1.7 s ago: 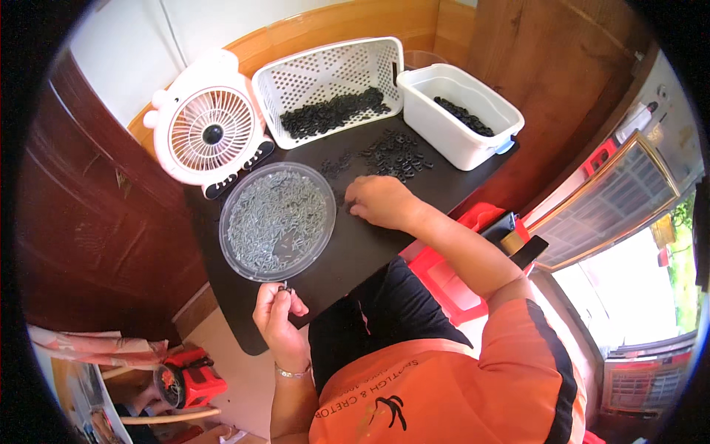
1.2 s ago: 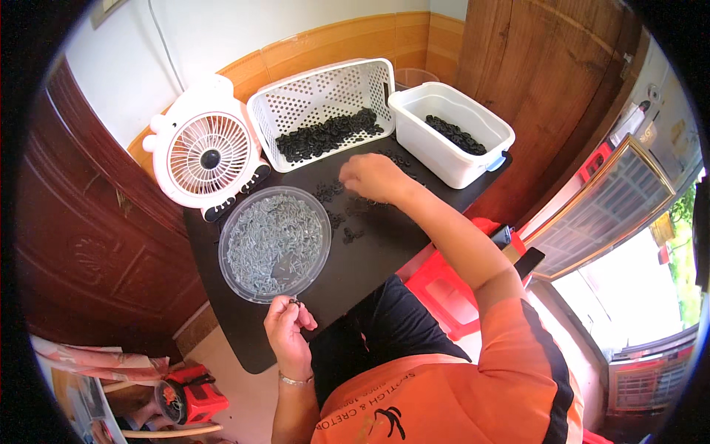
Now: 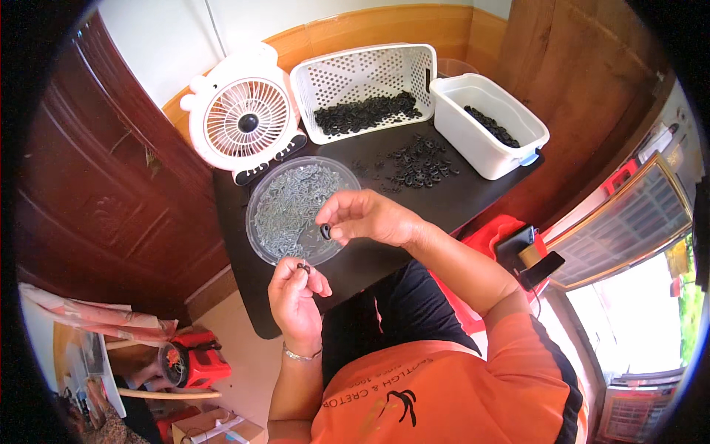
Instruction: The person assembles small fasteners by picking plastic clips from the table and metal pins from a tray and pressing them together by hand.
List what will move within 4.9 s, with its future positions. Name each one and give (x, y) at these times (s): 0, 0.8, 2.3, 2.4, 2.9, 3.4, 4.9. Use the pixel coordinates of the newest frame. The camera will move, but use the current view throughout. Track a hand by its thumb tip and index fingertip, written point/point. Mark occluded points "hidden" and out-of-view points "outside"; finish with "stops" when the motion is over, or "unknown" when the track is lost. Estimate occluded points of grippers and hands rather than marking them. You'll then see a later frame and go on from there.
small black plastic clip with metal pin: (304, 266) (296, 279) (311, 279) (312, 278) (311, 272) (320, 277) hidden
black oval plastic shell: (325, 231) (306, 266) (312, 273) (312, 273) (311, 269) (320, 275) hidden
left hand: (300, 269)/(308, 273) (290, 280)/(301, 284) (308, 282)/(313, 289) (309, 282)/(313, 289) (307, 276)/(314, 281) (311, 279)/(325, 272) (298, 280)/(315, 277)
right hand: (334, 235)/(320, 224) (313, 268)/(305, 263) (320, 274)/(314, 269) (320, 276)/(314, 270) (320, 286)/(314, 264) (334, 292)/(320, 272) (464, 90)/(467, 76)

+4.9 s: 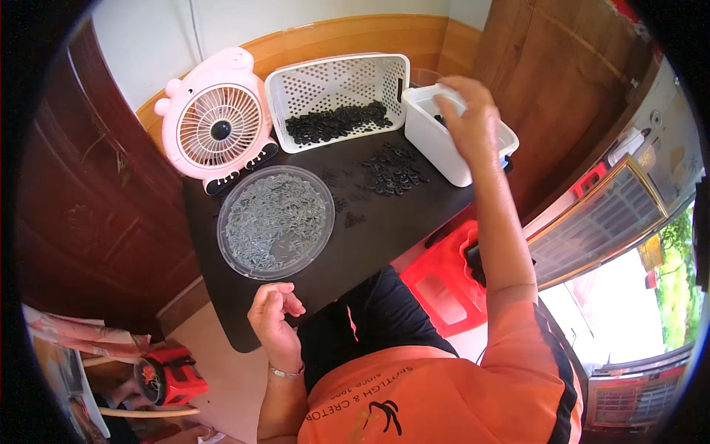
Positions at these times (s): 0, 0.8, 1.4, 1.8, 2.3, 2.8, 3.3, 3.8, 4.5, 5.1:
small black plastic clip: hidden hidden hidden (289, 297) (270, 297) (268, 298) (282, 292) (290, 290) (282, 291) (276, 291)
left hand: (273, 292)/(289, 288) (271, 298)/(289, 296) (284, 294)/(307, 297) (284, 301)/(294, 303) (268, 301)/(275, 304) (266, 302)/(274, 302) (280, 294)/(290, 301) (288, 293)/(295, 300) (294, 294)/(300, 302) (273, 292)/(280, 298)
right hand: (437, 100)/(441, 86) (347, 185)/(350, 179) (307, 294)/(302, 291) (298, 284)/(292, 281) (292, 241)/(286, 239) (276, 260)/(277, 258) (287, 284)/(292, 289) (291, 280)/(294, 286) (295, 288)/(303, 289) (376, 162)/(377, 158)

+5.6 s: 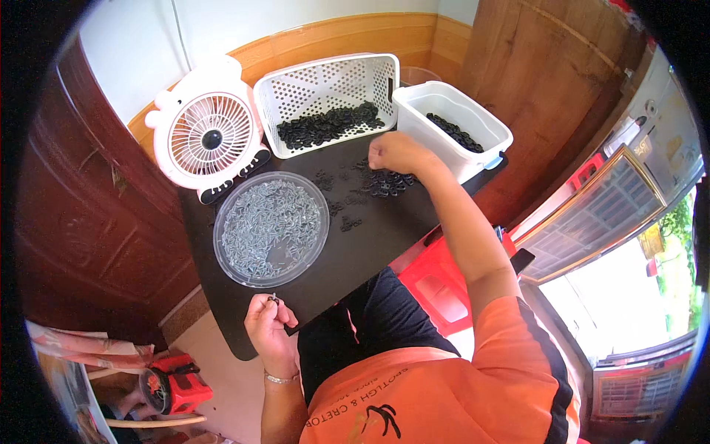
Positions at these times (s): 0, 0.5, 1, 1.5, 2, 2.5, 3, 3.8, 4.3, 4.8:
small black plastic clip: (273, 300) (274, 299) (276, 298) (276, 298) (278, 286) (279, 287) (281, 289) (282, 292) (282, 289) (297, 297)
small metal pin: (274, 295) (276, 294) (277, 294) (278, 293) (278, 282) hidden hidden hidden hidden hidden
black oval plastic shell: hidden hidden hidden hidden (300, 234) (281, 276) (284, 279) (283, 288) (283, 286) (298, 296)
right hand: (375, 165)/(376, 161) (376, 190)/(377, 182) (370, 190)/(370, 180) (362, 190)/(360, 182) (311, 241)/(301, 228) (291, 280)/(280, 269) (293, 283)/(284, 274) (293, 289)/(286, 284) (291, 301)/(286, 284) (299, 307)/(290, 288)

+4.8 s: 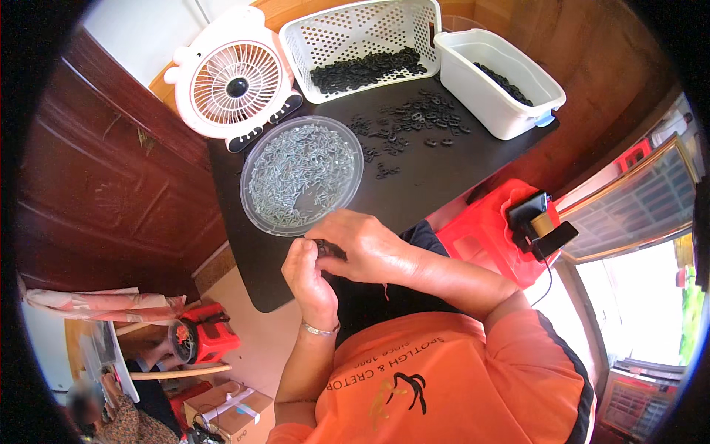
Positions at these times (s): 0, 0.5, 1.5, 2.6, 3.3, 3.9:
left hand: (309, 242)/(320, 250) (311, 247)/(314, 269) (300, 249)/(317, 246) (299, 249)/(316, 248) (328, 252)/(338, 256) (298, 251)/(312, 253)
right hand: (323, 259)/(314, 237) (325, 260)/(318, 245) (415, 135)/(413, 128) (394, 152)/(399, 145) (336, 250)/(333, 245) (317, 259)/(299, 247)

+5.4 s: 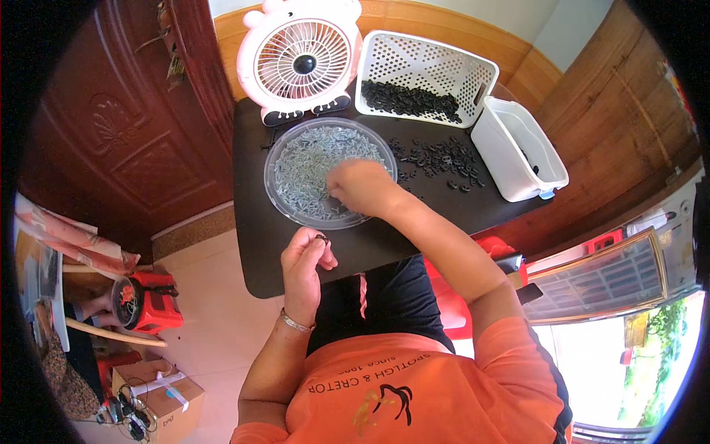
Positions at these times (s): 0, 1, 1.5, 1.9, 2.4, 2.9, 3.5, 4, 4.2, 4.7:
small black plastic clip: (322, 238) (322, 226) (331, 180) (338, 147) (327, 152) (326, 152) (326, 155) (327, 155) hidden hidden
left hand: (320, 239)/(327, 247) (320, 227)/(326, 235) (339, 195)/(337, 195) (337, 152)/(333, 156) (323, 151)/(327, 159) (324, 149)/(322, 161) (324, 151)/(323, 165) (327, 154)/(325, 165) stops
right hand: (336, 190)/(338, 187) (342, 177)/(348, 192) (337, 174)/(345, 188) (341, 137)/(345, 152) (335, 150)/(337, 162) (339, 142)/(338, 149) (336, 148)/(338, 151) (339, 151)/(342, 151) (338, 154)/(342, 153) (339, 156)/(344, 159)

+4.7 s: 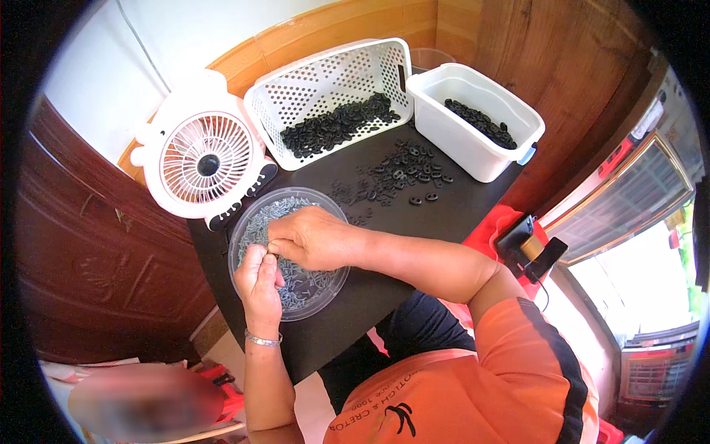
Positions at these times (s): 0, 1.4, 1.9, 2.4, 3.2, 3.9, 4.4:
black oval plastic shell: hidden (285, 203) (255, 237) (256, 236) (254, 240) (255, 245) (263, 248)
left hand: (267, 253)/(274, 263) (243, 256)/(254, 256) (231, 259)/(245, 261) (239, 259)/(251, 259) (252, 252)/(260, 256) stops
right hand: (275, 250)/(284, 245) (295, 207)/(282, 195) (264, 234)/(253, 228) (264, 234)/(252, 228) (263, 242)/(255, 233) (265, 262)/(258, 243) (272, 264)/(259, 242)

